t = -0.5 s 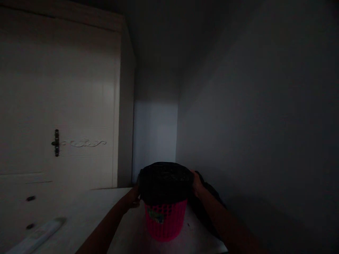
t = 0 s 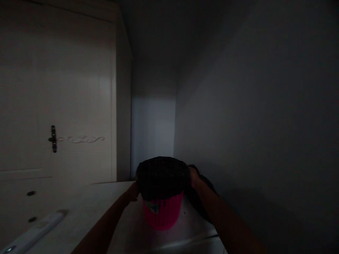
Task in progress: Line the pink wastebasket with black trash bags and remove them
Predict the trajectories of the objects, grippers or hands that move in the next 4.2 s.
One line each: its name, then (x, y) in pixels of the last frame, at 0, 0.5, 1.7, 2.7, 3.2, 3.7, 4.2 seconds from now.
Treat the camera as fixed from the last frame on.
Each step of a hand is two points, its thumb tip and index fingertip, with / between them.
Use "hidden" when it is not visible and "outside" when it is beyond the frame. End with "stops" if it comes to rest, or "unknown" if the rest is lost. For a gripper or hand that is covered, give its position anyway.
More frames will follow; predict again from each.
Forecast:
black trash bag: hidden (160, 182) (154, 178) stops

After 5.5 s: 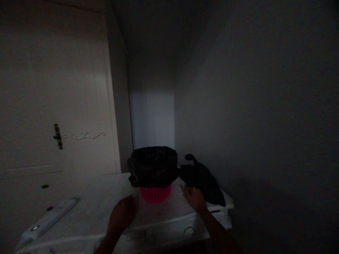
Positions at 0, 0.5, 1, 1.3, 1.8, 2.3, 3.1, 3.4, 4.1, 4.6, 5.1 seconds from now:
black trash bag: (154, 167) (154, 167) (155, 165) (157, 164) (157, 156) (132, 136) (63, 206) (79, 205) (69, 205) stops
black trash bag with tie handles: (203, 181) (203, 181) (203, 181) (203, 181) (203, 181) (203, 181) (203, 181) (199, 185) (183, 124) (152, 155) (156, 162)
left hand: (132, 202)/(134, 203) (109, 179)/(116, 176) (141, 161)/(143, 161) (141, 159)/(144, 156) (152, 159)/(151, 165) (131, 149)/(132, 146) (81, 204)/(94, 196) (100, 202)/(104, 191) (143, 170)/(146, 158) (151, 164)/(151, 170) (148, 160)/(150, 156)
right hand: (185, 187)/(185, 193) (188, 174)/(184, 176) (171, 158)/(170, 157) (175, 151)/(172, 148) (157, 122)/(153, 120) (105, 94)/(99, 94) (194, 162)/(195, 160) (202, 174)/(200, 171) (187, 107)/(186, 101) (156, 144)/(153, 142) (161, 153)/(163, 157)

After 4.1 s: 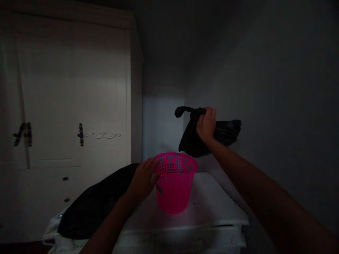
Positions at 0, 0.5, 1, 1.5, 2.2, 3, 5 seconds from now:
black trash bag with tie handles: (206, 134) (172, 159) (174, 166) (175, 166) (176, 166) (176, 159) (172, 175)
left hand: (159, 173)/(161, 161) (166, 168)/(165, 173) (160, 163)/(162, 159) (159, 158)/(165, 154) (158, 159)/(164, 156) (151, 148)/(152, 149) (149, 202)/(152, 197)
right hand: (203, 115)/(202, 109) (170, 148)/(166, 146) (174, 158)/(176, 162) (178, 161)/(177, 163) (185, 159)/(185, 160) (198, 149)/(195, 149) (202, 193)/(202, 195)

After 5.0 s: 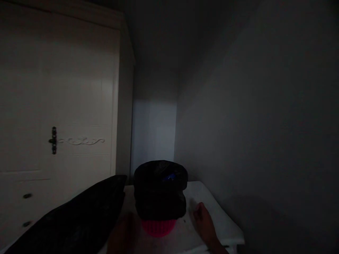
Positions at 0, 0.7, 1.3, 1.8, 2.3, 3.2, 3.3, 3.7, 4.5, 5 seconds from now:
left hand: (132, 224)/(136, 216) (133, 226)/(136, 228) (133, 225)/(135, 229) (133, 226)/(136, 229) (133, 225)/(136, 230) (133, 224)/(136, 228) (133, 225)/(135, 229) (133, 225)/(136, 228) (132, 218)/(134, 207) (141, 201)/(131, 183)
right hand: (194, 208)/(195, 211) (195, 212)/(194, 215) (195, 212)/(194, 215) (195, 212)/(194, 215) (195, 212)/(194, 214) (195, 212)/(194, 215) (195, 212)/(194, 214) (194, 212)/(194, 214) (195, 212)/(194, 215) (188, 190)/(182, 194)

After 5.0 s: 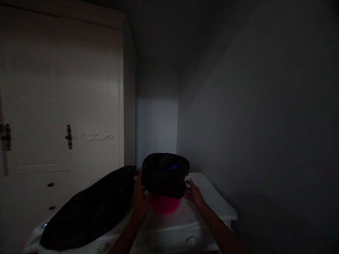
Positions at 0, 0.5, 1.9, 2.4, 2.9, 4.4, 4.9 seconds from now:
black trash bag with tie handles: (165, 175) (168, 168) (168, 163) (170, 161) (167, 161) (165, 178) (163, 166)
left hand: (150, 185)/(141, 171) (160, 180)/(159, 175) (174, 174)/(168, 175) (148, 170)/(142, 164) (134, 147)/(135, 147) unknown
right hand: (190, 178)/(184, 182) (189, 165)/(190, 159) (164, 136)/(159, 136) (191, 126)/(184, 123) (201, 145)/(202, 148) (163, 190)/(155, 154) (168, 150)/(166, 149)

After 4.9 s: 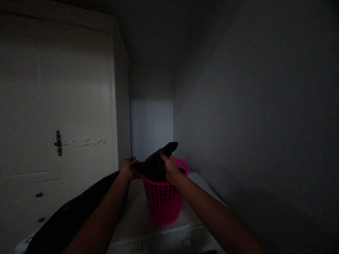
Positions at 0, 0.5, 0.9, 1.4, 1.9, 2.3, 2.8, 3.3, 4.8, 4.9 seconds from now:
black trash bag with tie handles: (156, 169) (158, 171) (159, 171) (159, 172) (162, 173) (161, 173) (159, 174) (164, 173) (205, 175) (205, 179)
left hand: (134, 154)/(133, 155) (153, 151)/(152, 157) (154, 152)/(154, 159) (156, 151)/(156, 150) (158, 156)/(160, 157) (155, 154)/(157, 155) (155, 151)/(154, 160) (140, 164)/(140, 164) (107, 227)/(108, 211) (101, 229)/(105, 214)
right hand: (159, 153)/(158, 152) (155, 147)/(154, 147) (153, 157)/(152, 151) (154, 149)/(151, 153) (157, 156)/(157, 158) (157, 166)/(156, 150) (158, 163)/(152, 157) (175, 162)/(173, 158) (217, 161)/(219, 159) (216, 166)/(219, 164)

